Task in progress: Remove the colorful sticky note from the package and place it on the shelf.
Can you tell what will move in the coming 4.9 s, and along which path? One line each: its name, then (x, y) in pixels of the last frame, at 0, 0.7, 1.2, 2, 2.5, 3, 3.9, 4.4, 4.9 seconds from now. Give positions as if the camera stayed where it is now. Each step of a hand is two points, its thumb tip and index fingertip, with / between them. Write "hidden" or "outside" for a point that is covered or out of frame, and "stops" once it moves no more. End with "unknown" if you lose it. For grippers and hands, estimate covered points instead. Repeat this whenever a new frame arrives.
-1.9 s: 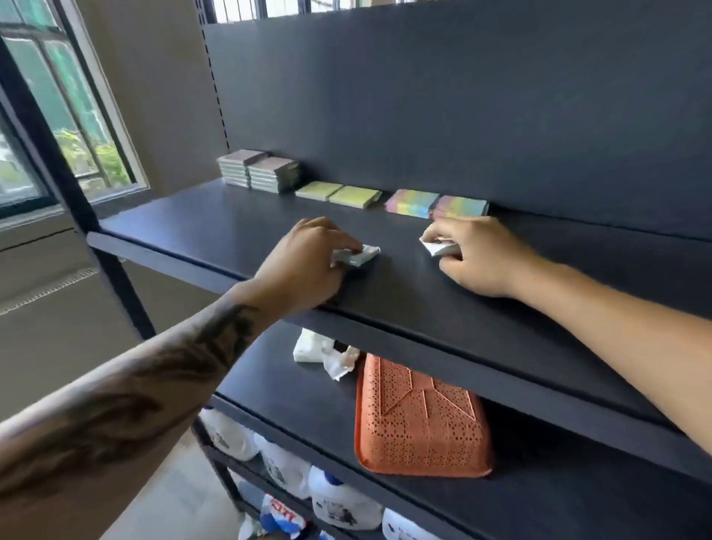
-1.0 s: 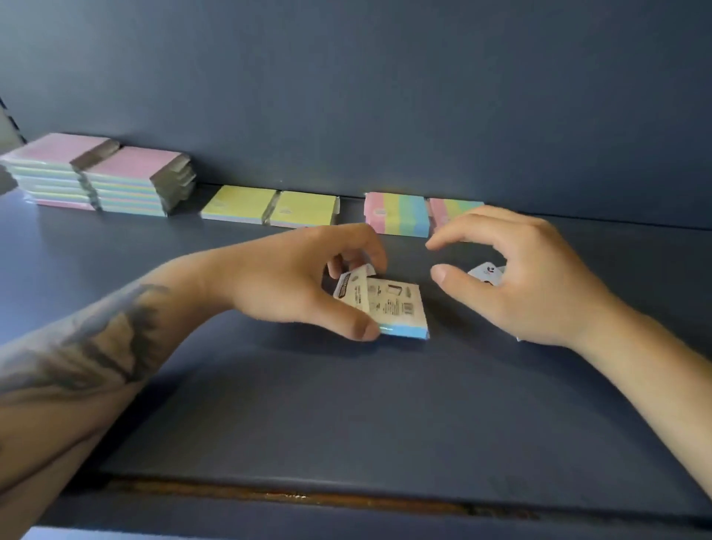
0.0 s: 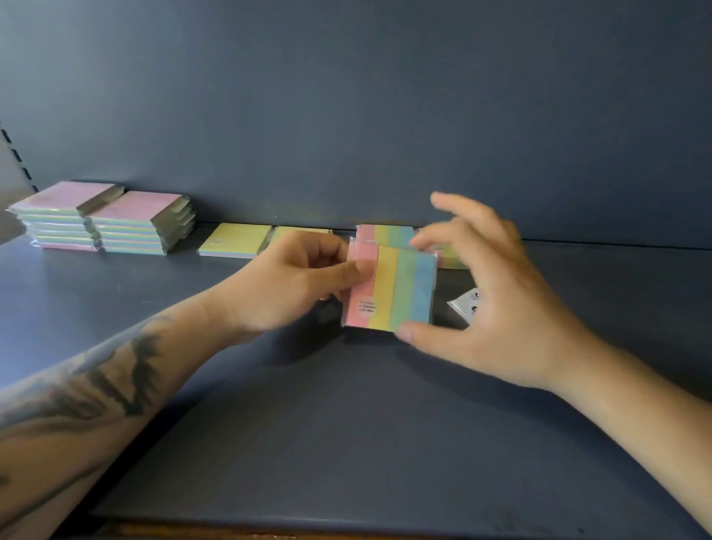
rainbow striped sticky note pack: (389, 288) (409, 238) (388, 238) stops
pink sticky note pack: (466, 305) (466, 305) (466, 305) (466, 305) (505, 335) (477, 353) (409, 346) (177, 270) (71, 207)
left hand: (374, 264)/(359, 280) (369, 320)/(368, 275) (365, 324)/(364, 279) (377, 315)/(371, 273) (404, 337)/(407, 305) (427, 339)/(423, 320) (376, 284)/(340, 321) (128, 309)/(155, 299) (67, 297)/(80, 281)
right hand: (400, 339)/(409, 255) (397, 270)/(405, 234) (382, 257)/(383, 237) (385, 250)/(380, 223) (476, 350)/(469, 316) (480, 329)/(482, 325) (407, 386)/(403, 314) (202, 282)/(219, 250) (108, 221)/(135, 205)

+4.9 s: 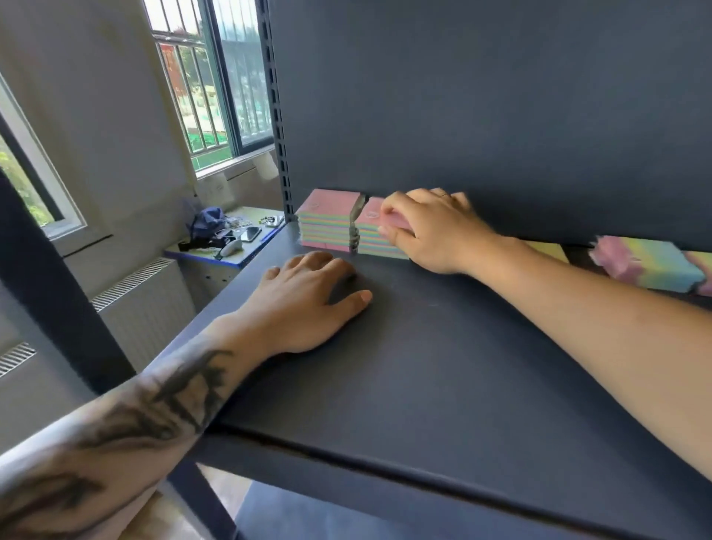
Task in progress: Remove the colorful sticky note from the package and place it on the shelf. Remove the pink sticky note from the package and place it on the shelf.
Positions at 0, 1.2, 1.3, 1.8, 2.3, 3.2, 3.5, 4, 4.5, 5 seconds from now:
left hand: (369, 294)/(353, 278) outside outside unknown
right hand: (382, 227)/(391, 213) outside outside unknown

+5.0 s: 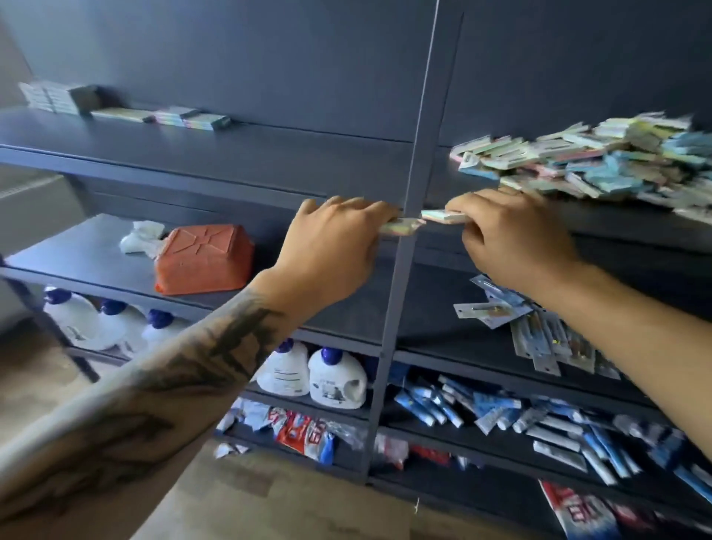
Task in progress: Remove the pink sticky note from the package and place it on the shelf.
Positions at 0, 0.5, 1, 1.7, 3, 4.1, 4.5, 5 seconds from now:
pink sticky note pack: (398, 226) (40, 246) outside (34, 121) (41, 108) (29, 105) (29, 114) (34, 84)
pink sticky note pack: (445, 216) (124, 214) outside (66, 116) (54, 114) stops
left hand: (366, 233)/(393, 209) outside/(34, 234) outside (13, 123)/(30, 116) (25, 98)/(44, 112) (17, 89)/(27, 80) (23, 98)/(30, 91) (2, 97)/(10, 94)
right hand: (478, 225)/(456, 209) (158, 213)/(143, 207) (10, 148)/outside (88, 120)/(78, 118) (39, 109)/(39, 107) (27, 110)/(37, 88) (21, 125)/(30, 103) (18, 92)/(32, 77)

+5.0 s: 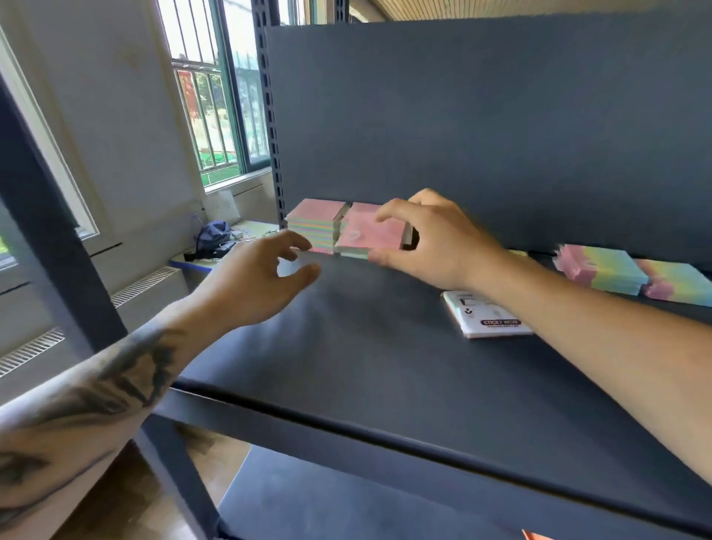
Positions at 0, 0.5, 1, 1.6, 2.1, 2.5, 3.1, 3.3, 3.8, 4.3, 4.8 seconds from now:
pink sticky note pack: (373, 229) (310, 202) (314, 204) stops
pink sticky note pack: (487, 314) (487, 314) (487, 314) (487, 314) (487, 314) (503, 298) (504, 283) (496, 284) (492, 283) (398, 209) (370, 209)
left hand: (321, 262)/(312, 246) (308, 301)/(301, 275) (309, 301)/(301, 273) (309, 303)/(300, 276) (444, 322)/(426, 291) (501, 322)/(494, 274) (484, 269)/(480, 287) (487, 262)/(467, 280) (483, 239)/(450, 280) (362, 291)/(346, 272) (355, 296)/(343, 269)
right hand: (367, 254)/(372, 217) (301, 211)/(313, 194) (315, 214)/(323, 203) (317, 229)/(320, 184) (480, 289)/(479, 277) (535, 311)/(531, 290) (530, 278)/(527, 286) (520, 290)/(542, 264) (504, 318)/(497, 274) (394, 232)/(399, 210) (373, 225)/(373, 209)

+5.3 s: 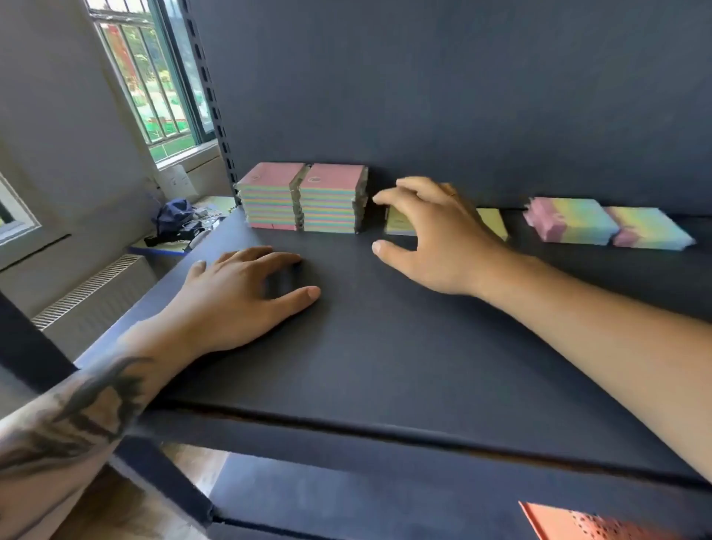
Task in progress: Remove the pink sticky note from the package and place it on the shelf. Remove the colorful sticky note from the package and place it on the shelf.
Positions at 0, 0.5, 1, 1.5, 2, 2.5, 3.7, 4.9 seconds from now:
left hand: (318, 284)/(301, 254) outside unknown
right hand: (375, 245)/(377, 198) outside unknown

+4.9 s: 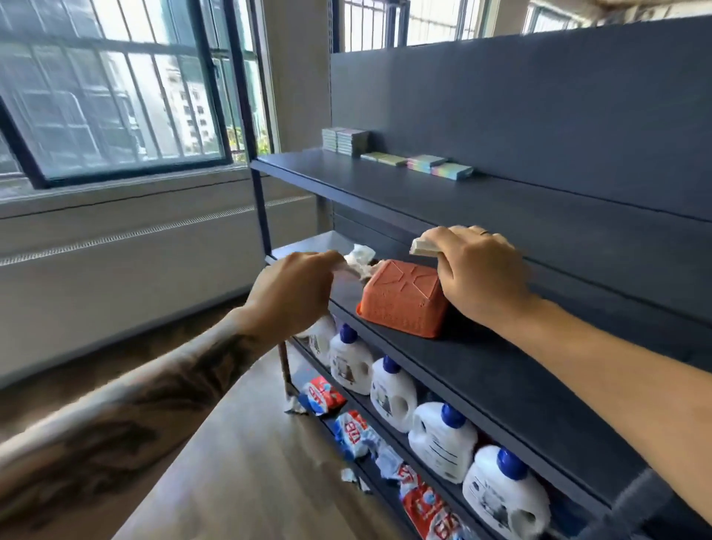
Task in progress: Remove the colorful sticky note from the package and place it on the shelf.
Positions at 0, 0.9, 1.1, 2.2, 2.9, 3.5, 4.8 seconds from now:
pink sticky note pack: (349, 268) (408, 190) (416, 189) (435, 166) (425, 172) (418, 179) (342, 133)
white-backed sticky note pack: (426, 247) (443, 187) (448, 187) (437, 185) hidden hidden hidden
left hand: (320, 277)/(351, 264) (395, 187)/(411, 175) (406, 186)/(421, 173) (413, 155)/(426, 158) (409, 151)/(412, 159) (399, 161)/(404, 166) (311, 153)/(321, 155)
right hand: (448, 258)/(432, 240) (450, 194)/(441, 188) (453, 199)/(445, 190) (430, 160)/(436, 159) (398, 177)/(410, 146) (394, 181)/(411, 165) (326, 130)/(336, 127)

